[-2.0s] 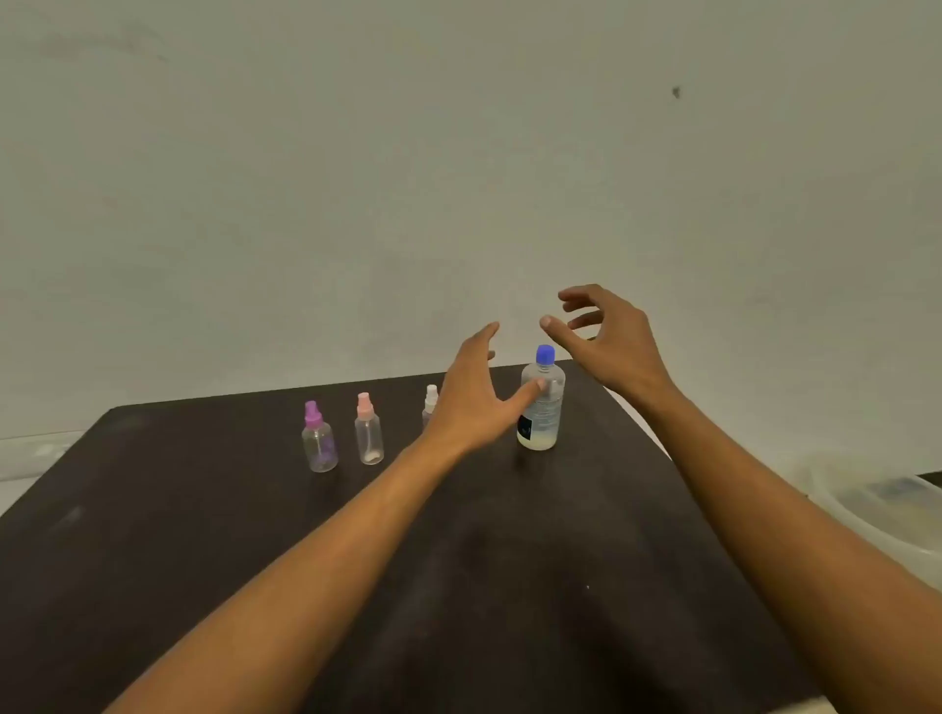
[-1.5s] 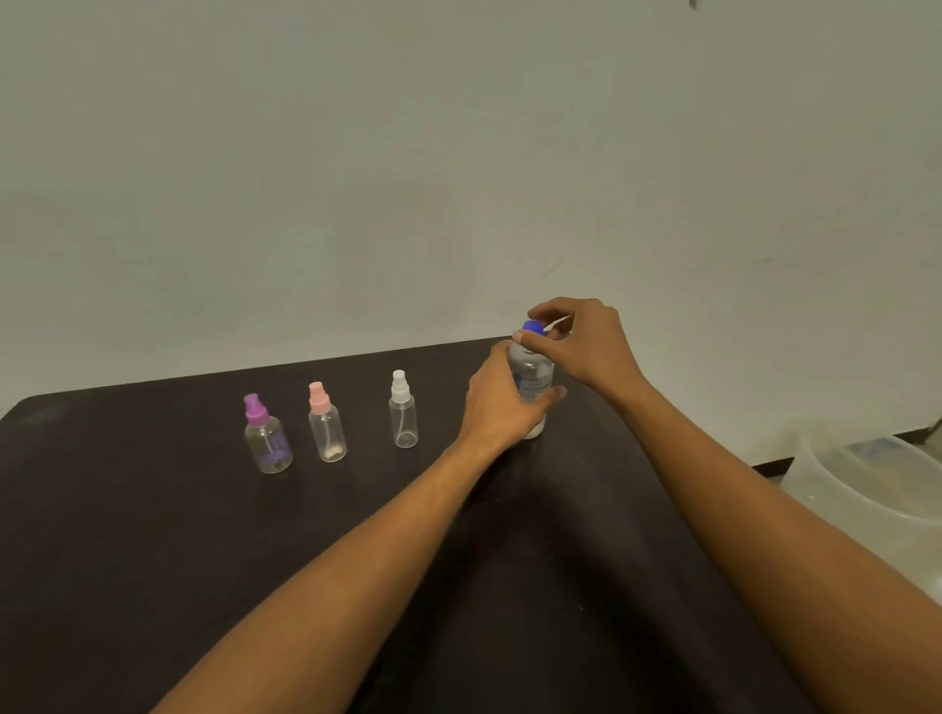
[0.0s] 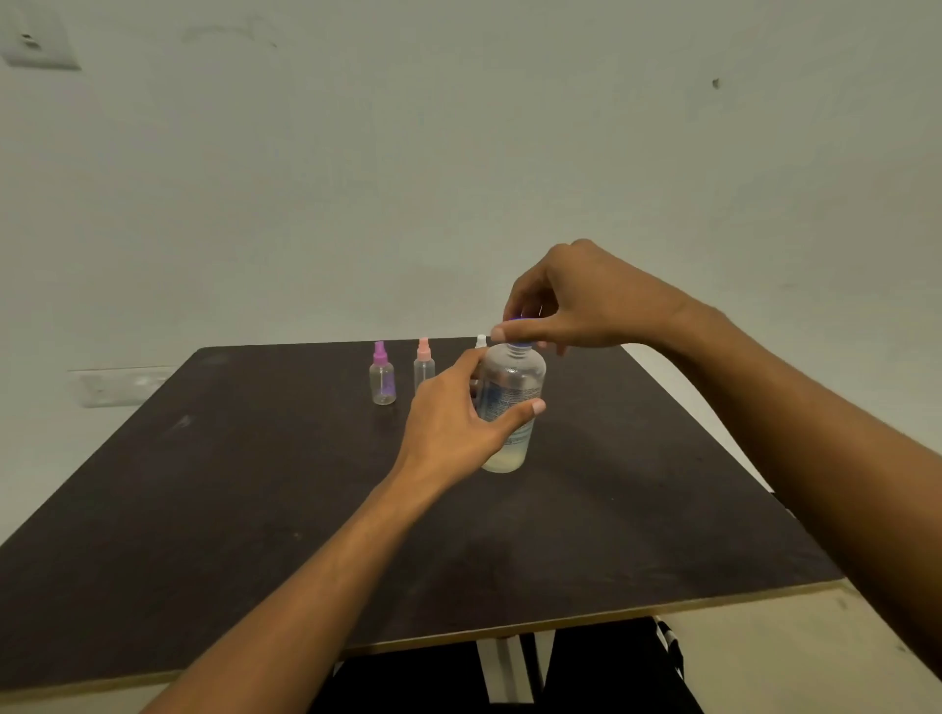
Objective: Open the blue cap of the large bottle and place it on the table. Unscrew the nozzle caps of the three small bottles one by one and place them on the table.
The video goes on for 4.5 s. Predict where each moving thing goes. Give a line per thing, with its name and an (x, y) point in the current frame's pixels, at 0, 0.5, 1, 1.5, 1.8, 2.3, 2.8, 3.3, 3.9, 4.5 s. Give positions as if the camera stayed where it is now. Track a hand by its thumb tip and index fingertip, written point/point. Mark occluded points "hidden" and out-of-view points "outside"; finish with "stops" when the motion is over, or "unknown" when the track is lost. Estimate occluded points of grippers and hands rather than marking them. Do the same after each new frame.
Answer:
large clear plastic bottle: (509, 408) (512, 409) (517, 408) (514, 407) (518, 408) (530, 407) (560, 392) (580, 367) (584, 365) (581, 355)
blue bottle cap: (517, 322) (522, 338) (528, 334) (524, 324) (525, 323) (564, 300) (638, 333) (622, 382) (614, 399) (614, 402)
left hand: (542, 398)/(495, 348) (546, 398)/(497, 348) (550, 399)/(501, 349) (548, 395)/(498, 347) (549, 396)/(502, 346) (561, 401)/(518, 354) (585, 390)/(548, 359) (604, 369)/(573, 346) (606, 369)/(574, 346) (569, 376)/(537, 338)
right hand: (492, 328)/(507, 325) (493, 331)/(504, 322) (501, 323)/(496, 309) (501, 337)/(489, 317) (512, 335)/(508, 329) (567, 305)/(550, 302) (638, 338)/(641, 326) (622, 387)/(626, 379) (612, 404)/(616, 390) (612, 382)/(618, 364)

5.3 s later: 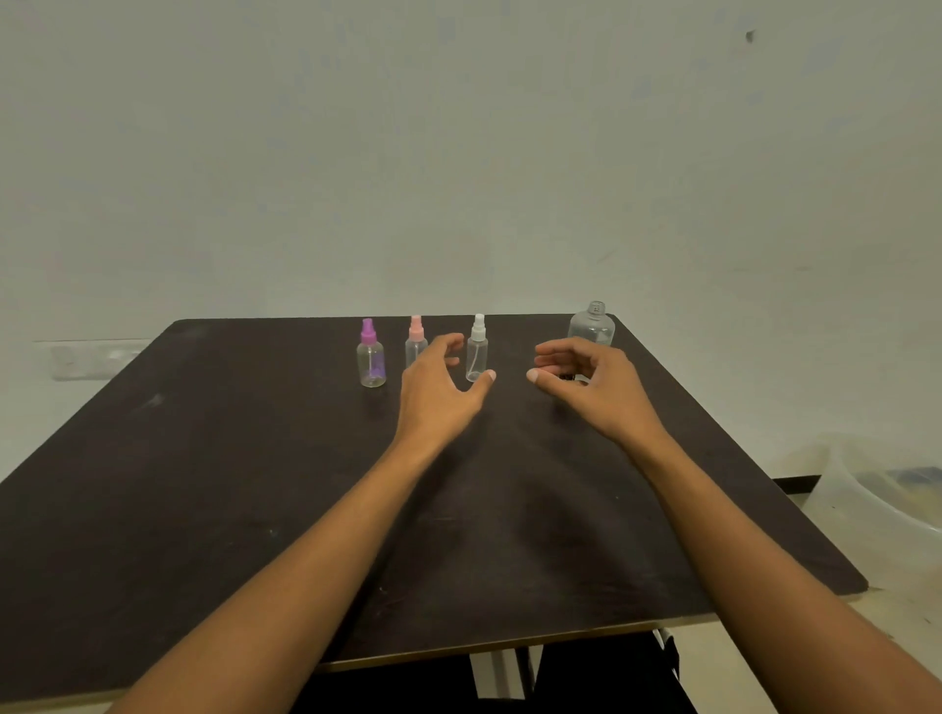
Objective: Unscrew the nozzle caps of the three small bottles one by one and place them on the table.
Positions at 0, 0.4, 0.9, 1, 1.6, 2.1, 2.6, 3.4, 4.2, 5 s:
small clear bottle: (477, 358) (477, 358) (478, 347) (481, 347) (493, 419) (481, 409) (484, 406) (484, 403) (481, 409) (463, 419)
white spray nozzle: (478, 327) (478, 327) (479, 321) (482, 318) (503, 359) (493, 350) (495, 342) (497, 337) (494, 349) (569, 307)
left hand: (495, 374)/(462, 334) (495, 358)/(460, 329) (488, 350)/(472, 341) (494, 351)/(475, 336) (514, 410)/(492, 368) (502, 403)/(475, 360) (502, 399)/(477, 357) (501, 398)/(476, 358) (500, 405)/(473, 363) (477, 423)/(455, 389)
right hand: (530, 371)/(535, 351) (480, 331)/(495, 316) (470, 331)/(480, 327) (474, 327)/(485, 324) (493, 375)/(489, 363) (478, 376)/(480, 364) (477, 368)/(480, 364) (455, 354)/(468, 343) (481, 370)/(470, 360) (551, 327)/(537, 307)

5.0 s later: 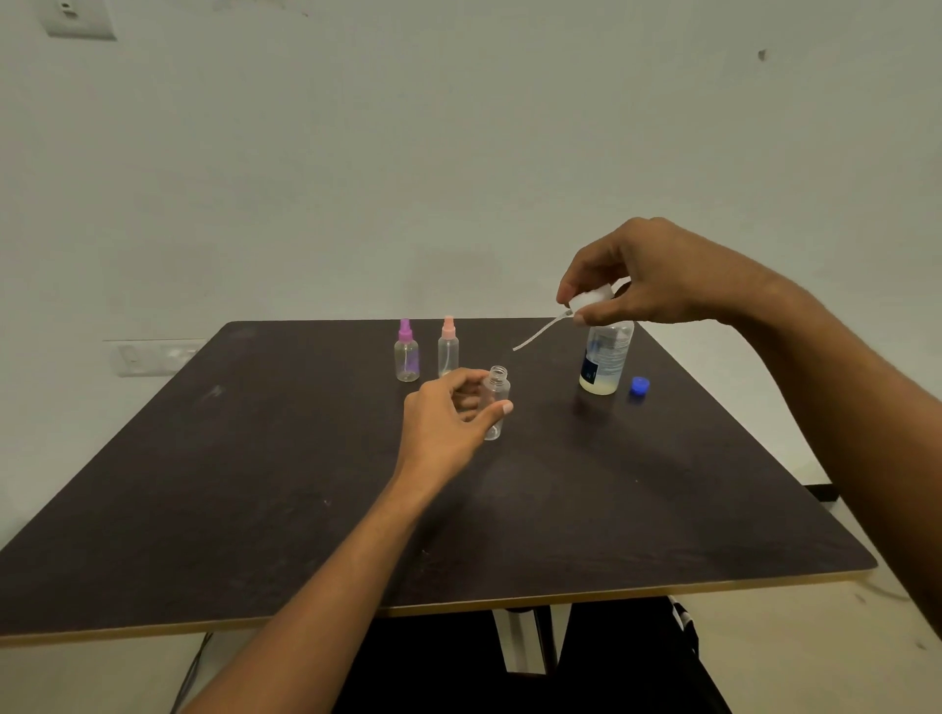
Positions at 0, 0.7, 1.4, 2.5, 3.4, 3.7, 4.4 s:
white spray nozzle: (592, 300) (552, 416) (538, 439) stops
left hand: (508, 406)/(488, 376) (516, 407)/(497, 385) (523, 415)/(503, 394) (504, 407)/(471, 372) (467, 349)/(438, 334) (460, 355)/(443, 345) (453, 359)/(431, 333)
right hand: (576, 317)/(563, 300) (539, 421)/(552, 412) (522, 438)/(538, 431) (530, 406)/(552, 399) (445, 315)/(459, 303) (445, 330)/(449, 321) (428, 333)/(446, 327)

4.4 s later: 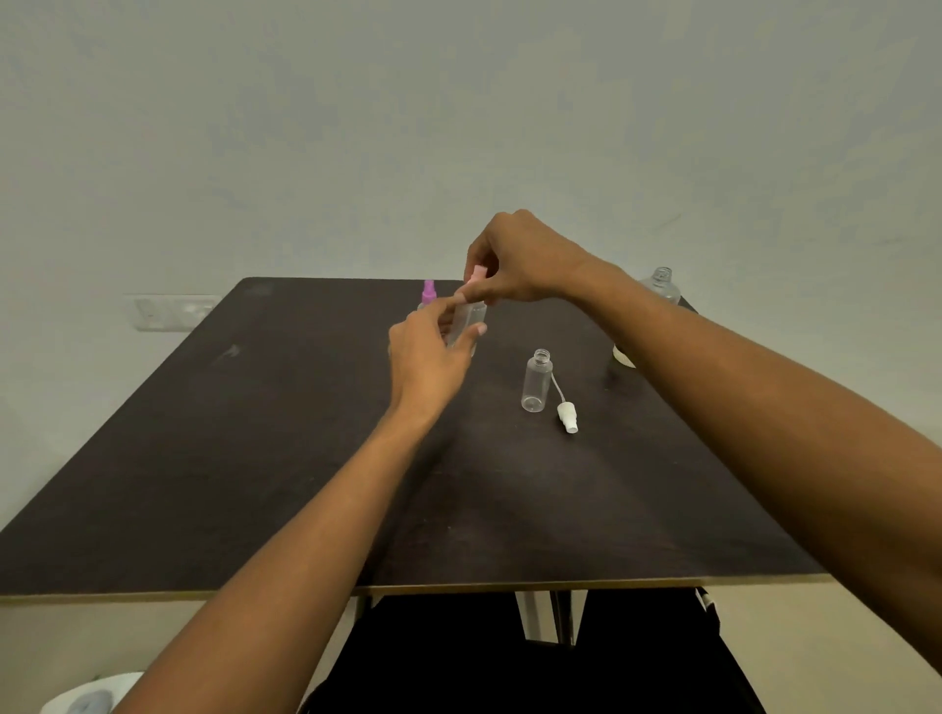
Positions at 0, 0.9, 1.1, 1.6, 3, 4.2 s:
small clear bottle with pale residue: (467, 324) (458, 351) (462, 353) (459, 356) (463, 383) (468, 380)
pink spray nozzle: (475, 281) (464, 300) (468, 310) (470, 278) (501, 418) (492, 420)
left hand: (483, 327)/(460, 297) (473, 348)/(447, 317) (477, 351)/(449, 319) (474, 360)/(448, 325) (479, 389)/(459, 366) (486, 398)/(461, 371)
right hand: (457, 297)/(476, 291) (457, 327)/(438, 316) (434, 310)/(457, 310) (476, 294)/(449, 296) (483, 411)/(503, 411) (475, 414)/(498, 414)

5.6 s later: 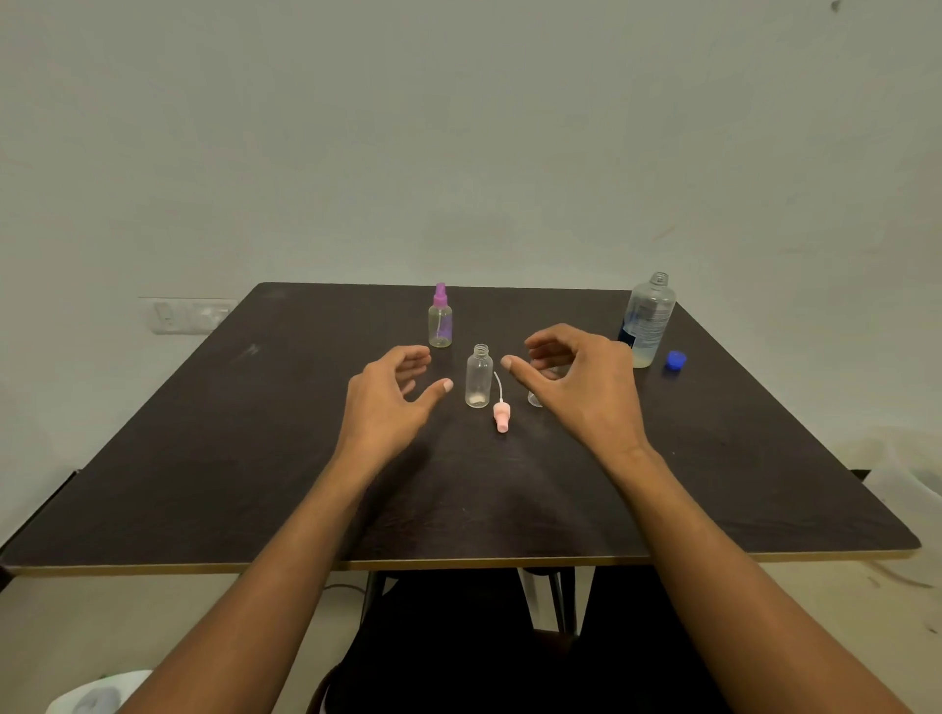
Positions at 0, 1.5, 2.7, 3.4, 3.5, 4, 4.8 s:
small clear bottle with purple label: (440, 327) (433, 319) (433, 328) (422, 332) (418, 337) (401, 364) (408, 378)
purple spray nozzle: (440, 294) (435, 272) (438, 261) (460, 204) (472, 191) (501, 256) (435, 425)
left hand: (447, 380)/(426, 347) (450, 313)/(429, 299) (453, 319)/(422, 292) (441, 335)/(417, 308) (437, 341)/(417, 314) (420, 368)/(399, 345) (424, 387)/(404, 363)
right hand: (505, 355)/(526, 341) (427, 289)/(434, 282) (434, 292)/(422, 284) (452, 234)/(439, 224) (458, 222)/(443, 210) (489, 273)/(490, 262) (426, 411)/(444, 412)

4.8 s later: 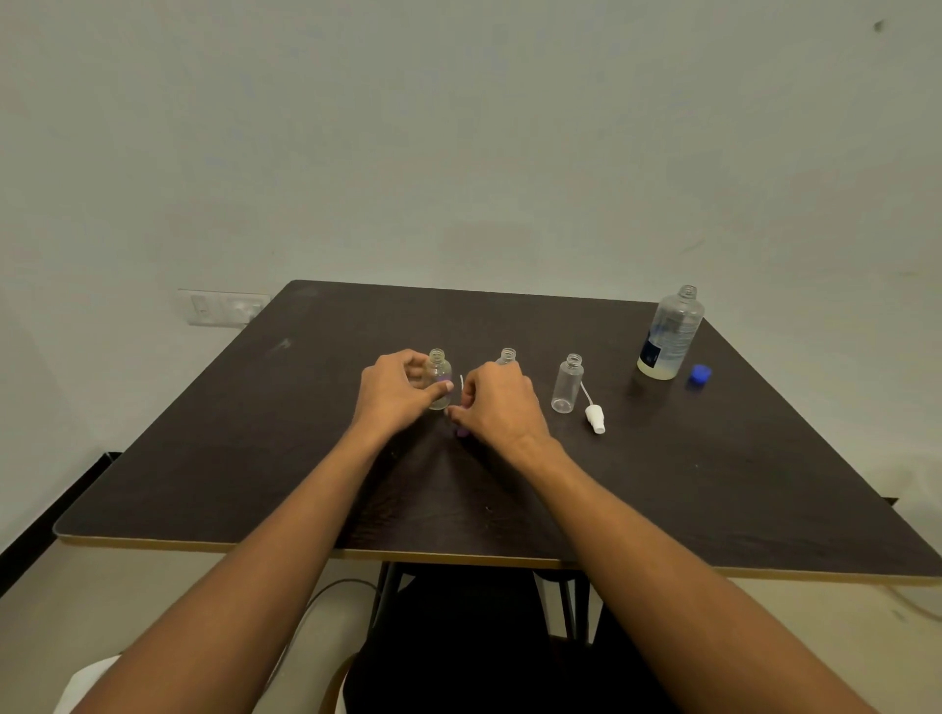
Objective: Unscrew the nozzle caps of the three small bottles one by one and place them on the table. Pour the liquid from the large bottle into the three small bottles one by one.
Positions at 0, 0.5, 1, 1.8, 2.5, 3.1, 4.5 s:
left hand: (451, 388)/(433, 364) (447, 388)/(432, 362) (449, 396)/(429, 366) (449, 396)/(427, 366) (500, 394)/(476, 342) (591, 417)/(569, 369) (583, 386)/(566, 367)
right hand: (452, 411)/(470, 413) (446, 407)/(462, 414) (440, 404)/(463, 418) (439, 403)/(464, 418) (627, 384)/(623, 386) (701, 399)/(699, 394) (656, 337)/(686, 325)

